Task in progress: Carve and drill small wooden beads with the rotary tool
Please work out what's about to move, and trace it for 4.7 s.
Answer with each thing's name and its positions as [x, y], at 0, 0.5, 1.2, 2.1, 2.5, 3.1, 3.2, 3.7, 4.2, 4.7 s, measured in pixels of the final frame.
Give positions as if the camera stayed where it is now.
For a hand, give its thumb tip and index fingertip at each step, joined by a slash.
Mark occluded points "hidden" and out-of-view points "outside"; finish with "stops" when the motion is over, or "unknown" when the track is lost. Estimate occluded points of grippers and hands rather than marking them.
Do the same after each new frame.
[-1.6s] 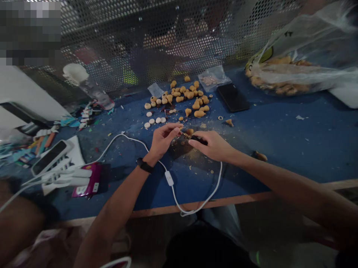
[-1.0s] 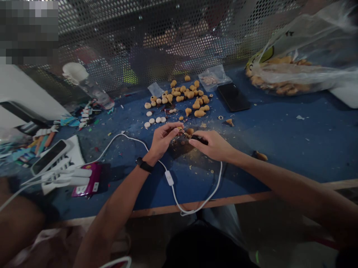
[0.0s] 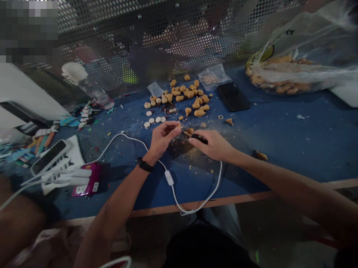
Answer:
black rotary tool: [199, 138] [199, 139] [199, 140] [200, 138] [200, 138] [200, 138] [200, 138] [199, 139] [188, 173] [183, 181]
pink-tipped grinding bit: [183, 131] [183, 130] hidden hidden hidden hidden hidden [180, 129] [167, 178] [163, 192]
left hand: [180, 129]/[179, 125] [181, 130]/[178, 124] [180, 128]/[181, 125] [180, 127]/[179, 124] [180, 127]/[180, 124] [180, 127]/[180, 124] [180, 127]/[180, 124] [175, 124]/[177, 121] stops
right hand: [189, 139]/[194, 144] [189, 139]/[194, 144] [189, 141]/[195, 146] [189, 139]/[195, 145] [189, 139]/[195, 145] [189, 139]/[196, 145] [189, 139]/[196, 145] [189, 139]/[195, 145] [184, 182]/[180, 172] [179, 190]/[170, 178]

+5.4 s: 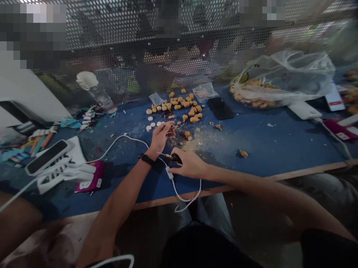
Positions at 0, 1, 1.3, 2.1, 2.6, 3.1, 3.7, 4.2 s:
black rotary tool: [177, 159] [198, 132] [204, 125] [206, 134] [184, 129] [178, 135] [177, 138] [177, 139]
small hollow wooden bead: [172, 127] [177, 128] [187, 142] [184, 146] [184, 146] [184, 146] hidden hidden
pink-tipped grinding bit: [163, 154] [189, 124] [196, 116] [203, 106] hidden hidden hidden hidden
left hand: [171, 123]/[173, 124] [178, 129]/[178, 130] [187, 141]/[185, 141] [186, 134]/[184, 137] [184, 135]/[183, 127] [184, 138]/[180, 130] [181, 138]/[181, 134] [180, 139]/[182, 137]

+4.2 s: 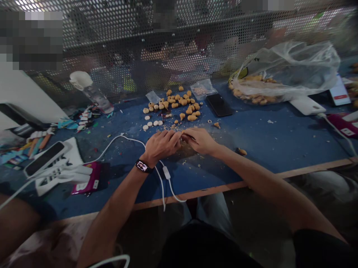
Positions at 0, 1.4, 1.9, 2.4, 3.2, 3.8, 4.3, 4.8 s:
black rotary tool: [173, 138] [173, 138] [173, 138] [173, 138] [172, 137] [173, 137] [165, 133] [169, 134]
left hand: [177, 139]/[179, 136] [176, 137]/[175, 136] [176, 136]/[175, 136] [176, 136]/[175, 136] [175, 136]/[175, 134] [175, 136]/[175, 134] [168, 131]/[168, 129] [173, 134]/[171, 132]
right hand: [182, 137]/[184, 141] [183, 136]/[180, 135] [183, 136]/[181, 135] [183, 135]/[181, 135] [184, 136]/[180, 133] [183, 135]/[180, 133] [181, 143]/[184, 141] [184, 131]/[182, 130]

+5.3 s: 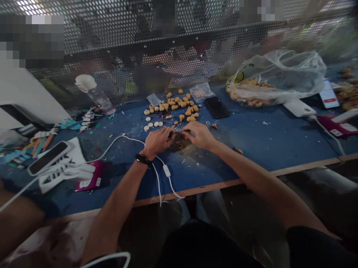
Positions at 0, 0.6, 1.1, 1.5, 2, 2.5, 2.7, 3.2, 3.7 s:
black rotary tool: [169, 135] [161, 132] [154, 129] stops
left hand: [175, 134]/[171, 133] [167, 131]/[164, 130] [158, 126]/[155, 127] stops
right hand: [183, 132]/[182, 133] [190, 125]/[188, 126] [176, 113]/[174, 113] [177, 107]/[175, 108] [171, 113]/[170, 115] [170, 110]/[169, 112] [175, 111]/[172, 112] [175, 113]/[174, 115] [179, 111]/[177, 113]

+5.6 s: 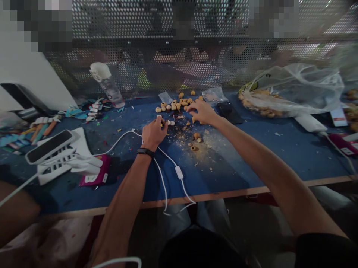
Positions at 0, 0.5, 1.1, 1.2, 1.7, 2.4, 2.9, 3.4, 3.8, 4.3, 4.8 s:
black rotary tool: [162, 125] [160, 123] [147, 120] [147, 120] [150, 121] [152, 122] [159, 124] [164, 127] [163, 126] [159, 123] [157, 123]
left hand: [167, 123]/[163, 123] [164, 122]/[161, 122] [151, 114]/[150, 117] [152, 114]/[150, 117] [155, 116]/[153, 119] [159, 117]/[156, 119] [167, 120]/[163, 122] [171, 124]/[167, 124] [170, 123]/[167, 124] [166, 120]/[162, 121] [164, 119]/[161, 121]
right hand: [191, 112]/[188, 113] [196, 118]/[193, 119] [198, 113]/[196, 114] [196, 114]/[195, 114] [199, 118]/[197, 119] [229, 98]/[225, 106] [236, 97]/[232, 106] [219, 113]/[221, 115] [202, 123]/[198, 122] [204, 121]/[203, 123] [194, 123]/[191, 125]

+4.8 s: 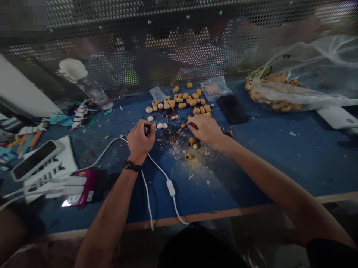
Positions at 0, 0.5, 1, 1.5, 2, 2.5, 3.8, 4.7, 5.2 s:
black rotary tool: [147, 130] [147, 130] [147, 130] [147, 130] [156, 134] [177, 146] [181, 150] stops
thin metal drill bit: hidden hidden [172, 121] [167, 126] [180, 128] [195, 142] [191, 146] hidden hidden
left hand: [154, 124]/[151, 126] [154, 125]/[151, 127] [154, 125]/[151, 127] [154, 125]/[151, 127] [164, 130]/[161, 130] [185, 144]/[180, 143] [186, 149]/[184, 147] [188, 152]/[188, 148] [186, 150]/[189, 148]
right hand: [189, 125]/[187, 127] [168, 116]/[168, 116] [175, 114]/[174, 117] [169, 126]/[169, 126] [184, 128]/[179, 128] [201, 143]/[197, 143] [196, 148]/[192, 147] [195, 148]/[194, 151] [196, 148]/[194, 150]

